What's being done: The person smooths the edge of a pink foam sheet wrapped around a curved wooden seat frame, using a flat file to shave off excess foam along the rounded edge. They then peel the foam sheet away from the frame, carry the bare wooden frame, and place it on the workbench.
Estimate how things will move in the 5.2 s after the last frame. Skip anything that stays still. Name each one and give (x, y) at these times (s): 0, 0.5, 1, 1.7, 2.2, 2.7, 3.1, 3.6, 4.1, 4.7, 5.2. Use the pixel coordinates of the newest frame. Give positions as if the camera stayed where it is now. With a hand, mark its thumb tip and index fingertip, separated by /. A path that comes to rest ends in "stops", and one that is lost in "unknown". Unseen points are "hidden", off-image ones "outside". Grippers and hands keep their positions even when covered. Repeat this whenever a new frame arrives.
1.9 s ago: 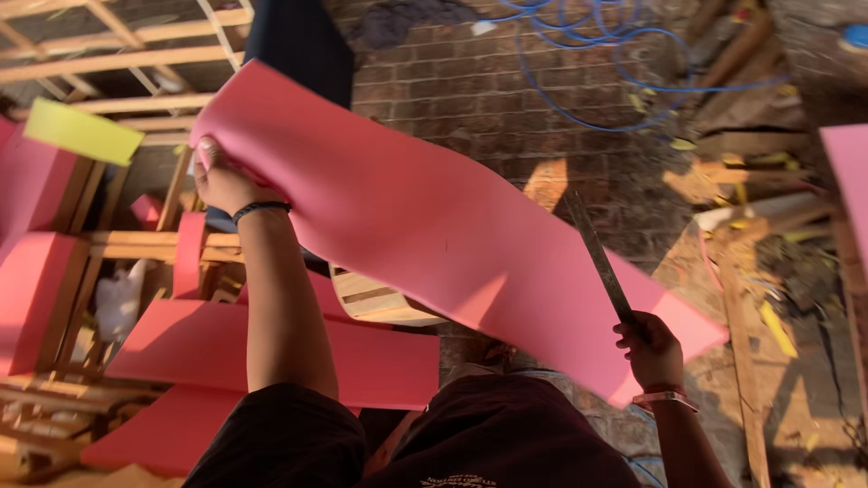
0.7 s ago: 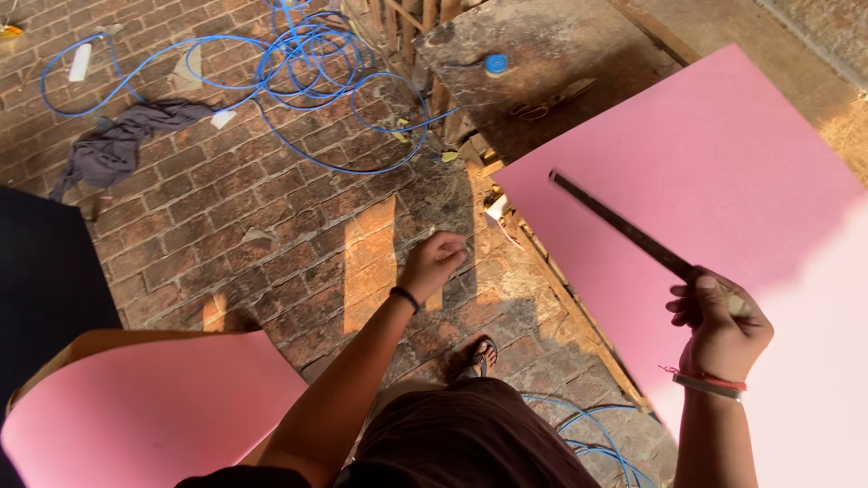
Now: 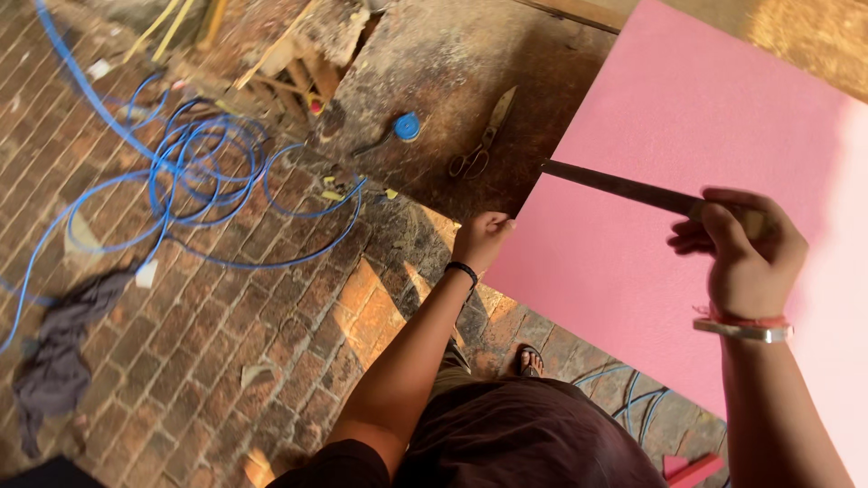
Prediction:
long flat metal blade: (644, 194) (617, 128) (584, 133) (585, 157) (594, 170) (595, 198) (581, 218) (602, 240) (683, 248) (704, 313) (838, 347)
long pink foam strip with flared end: hidden hidden hidden hidden hidden (532, 213) (523, 255) (539, 272) (548, 283) (616, 317) (688, 342)
left hand: (515, 221)/(508, 219) (547, 227)/(541, 233) (555, 212)/(550, 216) (550, 219)/(545, 224) (544, 216)/(539, 223) (534, 214)/(531, 223) (515, 218)/(518, 221) (496, 252)/(473, 248) (474, 278)/(463, 276) (579, 319)/(577, 313) (709, 356)/(706, 359)
right hand: (718, 208)/(708, 197) (658, 124)/(654, 121) (609, 118)/(611, 118) (623, 138)/(622, 144) (607, 153)/(610, 163) (604, 187)/(603, 191) (597, 207)/(593, 211) (614, 224)/(602, 222) (703, 247)/(688, 246) (720, 307)/(699, 298) outside/(860, 347)

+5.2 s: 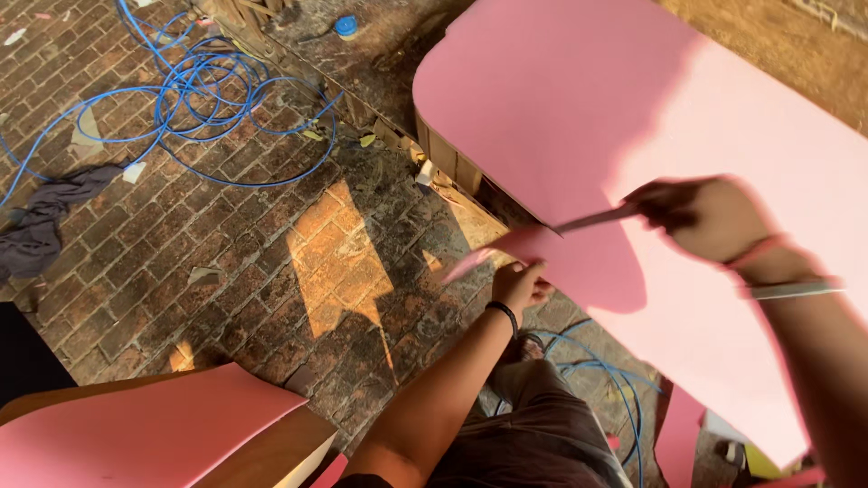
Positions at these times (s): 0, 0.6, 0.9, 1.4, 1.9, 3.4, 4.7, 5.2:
long flat metal blade: (610, 216) (698, 298) (808, 334) (831, 410) (788, 438) (644, 262) (820, 108) (839, 176)
wooden frame covered with pink foam: (651, 156) (651, 156) (651, 156) (651, 156) (651, 156) (651, 156) (655, 163) (665, 183)
long pink foam strip with flared end: (536, 251) (571, 294) (575, 312) (560, 323) (543, 341) (354, 313) (386, 240) (386, 240)
left hand: (547, 260)/(547, 267) (513, 281)/(507, 280) (502, 296)/(505, 293) (497, 304)/(502, 303) (507, 323)/(502, 320) (451, 306)/(437, 294) (757, 366)/(787, 305) (658, 383)/(706, 337)
right hand: (660, 224)/(626, 215) (729, 306)/(703, 293) (867, 336)/(842, 325) (864, 415)/(843, 397) (806, 438)/(791, 426) (739, 316)/(725, 301) (823, 161)/(822, 140) (823, 228)/(824, 221)

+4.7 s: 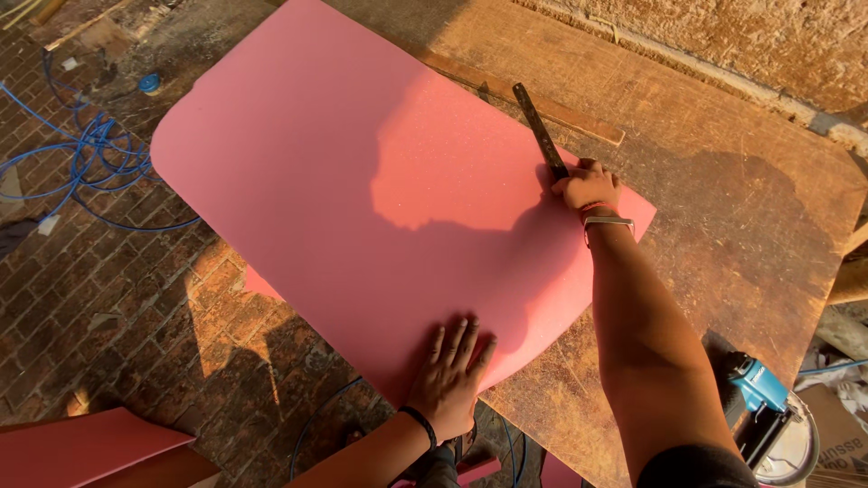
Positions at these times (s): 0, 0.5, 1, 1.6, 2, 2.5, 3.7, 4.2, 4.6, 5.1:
long flat metal blade: (540, 133) (557, 198) (466, 359) (220, 319) (126, 311) (123, 340) (140, 327) (189, 385) (223, 413) (289, 478)
wooden frame covered with pink foam: (393, 197) (394, 215) (359, 238) (339, 249) (337, 258) stops
straight pink foam strip: hidden hidden hidden hidden hidden hidden (222, 370) (260, 409) (288, 434) (299, 437)
left hand: (468, 399)/(489, 334) (363, 422)/(410, 372) (208, 366)/(227, 350) (172, 350)/(157, 334) (138, 322)/(131, 323) (165, 331)/(163, 333) (171, 334)/(177, 333) (139, 354)/(171, 359) (253, 416)/(263, 423) (251, 414)/(256, 428)
right hand: (549, 183)/(557, 162) (547, 251)/(561, 243) (427, 401)/(435, 412) (256, 382)/(267, 372) (167, 325)/(177, 317) (134, 349)/(151, 348) (151, 323)/(152, 318) (210, 395)/(204, 387) (247, 420)/(245, 413) outside/(300, 475)

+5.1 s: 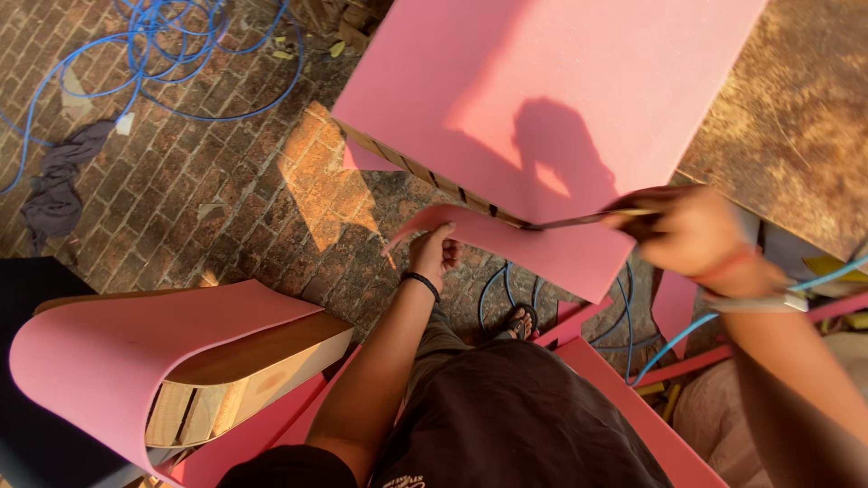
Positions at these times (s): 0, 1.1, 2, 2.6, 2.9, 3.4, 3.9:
long flat metal blade: (590, 218) (708, 313) (857, 301) (762, 188) (741, 95) (730, 96) (551, 38)
wooden frame covered with pink foam: (542, 68) (542, 68) (589, 27) (571, 67) (591, 94) (601, 79) (577, 11)
straight pink foam strip: (502, 241) (590, 340) hidden hidden hidden hidden hidden
left hand: (451, 224)/(457, 237) (578, 319)/(575, 322) (581, 251)/(604, 190) (358, 175)/(346, 119) (512, 211)/(491, 142) (467, 180)/(488, 145) (472, 94)/(463, 58)
right hand: (612, 222)/(602, 214) (758, 330)/(756, 336) (729, 345)/(731, 337) (675, 280)/(677, 276) (708, 202)/(721, 190) (717, 181)/(719, 177) (542, 123)/(540, 120)

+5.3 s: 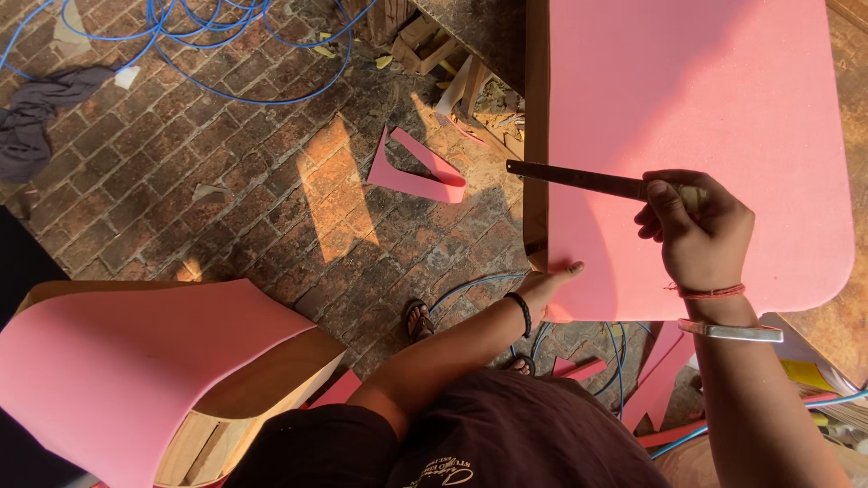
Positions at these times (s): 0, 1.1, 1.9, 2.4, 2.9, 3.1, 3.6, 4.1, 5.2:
long flat metal blade: (594, 182) (546, 167) (548, 198) (567, 248) (635, 250) (670, 257) (712, 293) (674, 265) (511, 193)
thin tapered pink foam strip: hidden hidden hidden (529, 245) (544, 251) (524, 256) (520, 258) (453, 266) (318, 225)
left hand: (581, 268)/(572, 280) (521, 240)/(520, 248) (506, 230)/(505, 240) (489, 245)/(490, 256) (475, 261)/(476, 267) (472, 264)/(472, 268) (472, 259)/(471, 262) (406, 275)/(412, 273) (345, 238)/(343, 230)
right hand: (655, 184)/(648, 180) (549, 149)/(554, 151) (567, 186)/(559, 181) (586, 237)/(569, 236) (654, 250)/(633, 245) (701, 254)/(681, 247) (731, 285)/(713, 276) (780, 288)/(763, 279) (528, 166)/(531, 172)

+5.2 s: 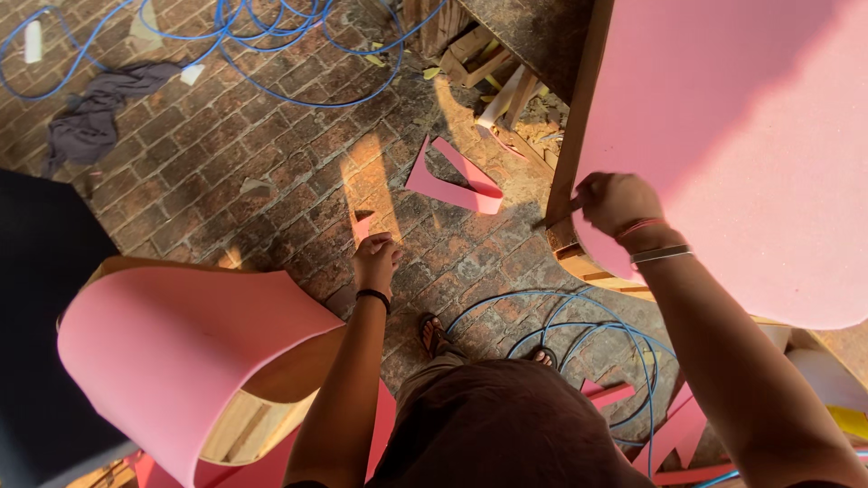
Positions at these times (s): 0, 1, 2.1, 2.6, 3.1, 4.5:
long flat metal blade: (563, 211) (549, 105) outside outside outside outside
thin tapered pink foam strip: (362, 228) (398, 235) (357, 126) (357, 126) (357, 126) hidden
left hand: (392, 242)/(390, 234) (398, 163)/(399, 170) (298, 70)/(301, 74) (300, 69)/(304, 71) (302, 23)/(301, 20) outside
right hand: (583, 186)/(584, 192) (607, 103)/(595, 103) outside outside outside outside

